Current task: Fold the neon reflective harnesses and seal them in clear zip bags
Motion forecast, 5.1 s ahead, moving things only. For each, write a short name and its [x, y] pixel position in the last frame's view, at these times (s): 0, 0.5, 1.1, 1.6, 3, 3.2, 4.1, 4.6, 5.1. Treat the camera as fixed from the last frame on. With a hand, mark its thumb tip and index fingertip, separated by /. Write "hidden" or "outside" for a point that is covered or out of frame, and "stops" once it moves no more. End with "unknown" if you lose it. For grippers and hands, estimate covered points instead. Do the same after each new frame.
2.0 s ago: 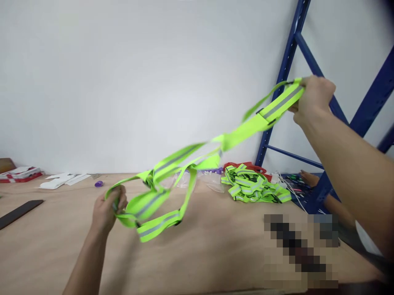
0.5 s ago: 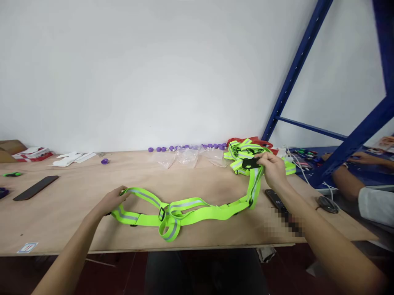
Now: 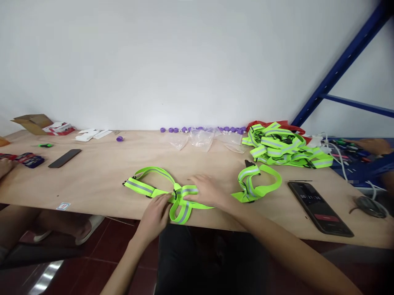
neon reflective harness: [188, 195] [196, 177] [203, 186] [202, 190] [206, 188] [203, 185] [202, 187] [209, 191] [200, 186]
left hand: [170, 205]/[175, 197] [175, 215]/[178, 206] [190, 219]/[196, 200] [155, 193]/[158, 185] [247, 174]/[245, 178] unknown
right hand: [187, 195]/[190, 187] [204, 156]/[202, 150] [233, 215]/[226, 201] [282, 188]/[283, 184] [275, 172]/[271, 184] [268, 180]/[260, 172] [270, 178]/[258, 167] [280, 185]/[276, 177] [268, 162]/[266, 157]

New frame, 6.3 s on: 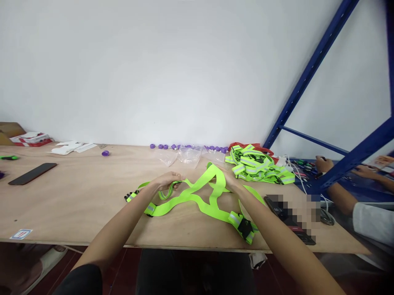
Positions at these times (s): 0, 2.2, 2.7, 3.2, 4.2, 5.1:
neon reflective harness: [197, 193] [187, 166] [187, 192] [188, 194] stops
left hand: [186, 178]/[179, 183] [106, 120]/[113, 107] [119, 120]/[120, 120] [172, 153]/[165, 151] [151, 211]/[156, 201] unknown

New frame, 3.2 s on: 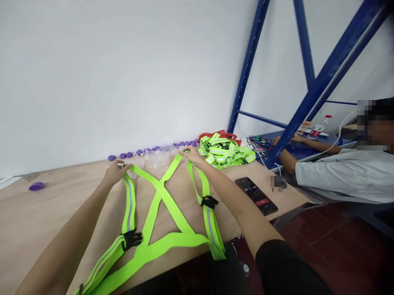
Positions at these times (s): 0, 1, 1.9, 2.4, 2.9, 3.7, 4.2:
neon reflective harness: [163, 205] [165, 205] [161, 206] [162, 214] [165, 215] [171, 215] [170, 215]
left hand: [134, 163]/[125, 163] [121, 242]/[126, 226] unknown
right hand: [181, 147]/[182, 147] [202, 210]/[193, 201] [210, 188]/[209, 184] [200, 203]/[188, 203] [199, 206]/[186, 207] [210, 244]/[201, 222] [211, 221]/[207, 209]

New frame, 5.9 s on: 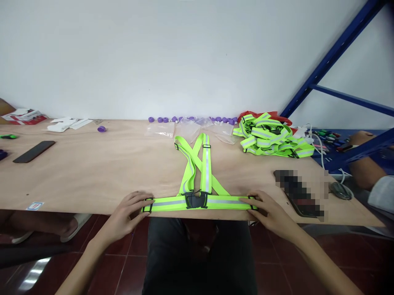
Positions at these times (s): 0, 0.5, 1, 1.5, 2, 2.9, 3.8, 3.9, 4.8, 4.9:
neon reflective harness: [198, 187] [199, 184] [194, 186] [195, 184] [193, 183] [193, 186] [201, 177] [202, 177] [197, 177] [195, 175]
left hand: [148, 211]/[156, 202] [194, 222]/[201, 200] [190, 224]/[201, 203] [181, 218]/[197, 203] [147, 208]/[150, 195] [149, 209]/[151, 195] [220, 200]/[218, 186] [220, 203]/[218, 192] [201, 218]/[208, 206] [201, 220]/[206, 211]
right hand: [248, 209]/[239, 203] [219, 152]/[218, 153] [170, 136]/[174, 138] [182, 133]/[186, 136] [235, 214]/[229, 209] [192, 213]/[188, 206] [207, 223]/[201, 217] [228, 220]/[223, 211] [191, 204]/[192, 184] [173, 213]/[174, 191]

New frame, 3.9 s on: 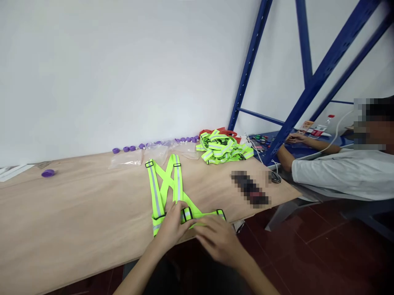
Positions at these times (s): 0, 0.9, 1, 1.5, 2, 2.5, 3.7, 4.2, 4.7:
neon reflective harness: [171, 197] [166, 198] [165, 197] [165, 199] [167, 201] [176, 208] [177, 206] [176, 203] [182, 214]
left hand: [192, 218]/[189, 208] [178, 242]/[183, 226] [178, 244]/[183, 232] [146, 243]/[148, 235] [163, 241]/[164, 228] [172, 243]/[175, 232] [174, 216]/[176, 219] [177, 220]/[177, 211] [178, 234]/[177, 225]
right hand: [198, 232]/[193, 225] [160, 228]/[160, 207] [143, 247]/[143, 221] [150, 249]/[144, 227] [172, 235]/[168, 226] [189, 237]/[183, 230] [188, 215]/[185, 208] [187, 219]/[185, 211] [195, 234]/[189, 222]

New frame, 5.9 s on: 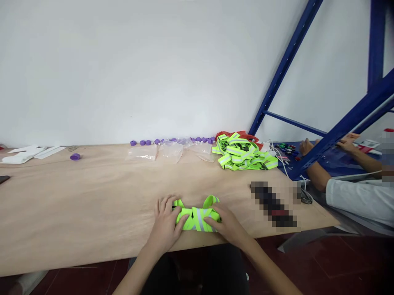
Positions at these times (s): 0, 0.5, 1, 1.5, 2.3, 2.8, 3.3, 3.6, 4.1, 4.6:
neon reflective harness: [197, 217] [197, 214] [204, 218] [208, 219] [219, 218] [238, 215] [226, 203] [226, 208] [224, 204] [221, 210]
clear zip bag: [171, 152] [171, 152] [171, 152] [171, 152] [171, 152] [171, 149] [209, 172] [204, 168] [206, 167] [198, 181]
left hand: [185, 213]/[183, 214] [185, 203]/[180, 204] [196, 201]/[194, 203] [196, 198]/[200, 187] [219, 187]/[218, 174] [176, 157]/[176, 157] [206, 186]/[207, 189] [214, 194]/[214, 198] [213, 204]/[209, 205] [218, 199]/[213, 193]
right hand: [205, 216]/[207, 215] [206, 208]/[209, 199] [203, 217]/[205, 197] [200, 216]/[199, 197] [214, 207]/[212, 195] [242, 210]/[240, 197] [228, 197]/[227, 186] [224, 202]/[223, 190] [229, 200]/[229, 189] [223, 207]/[224, 193]

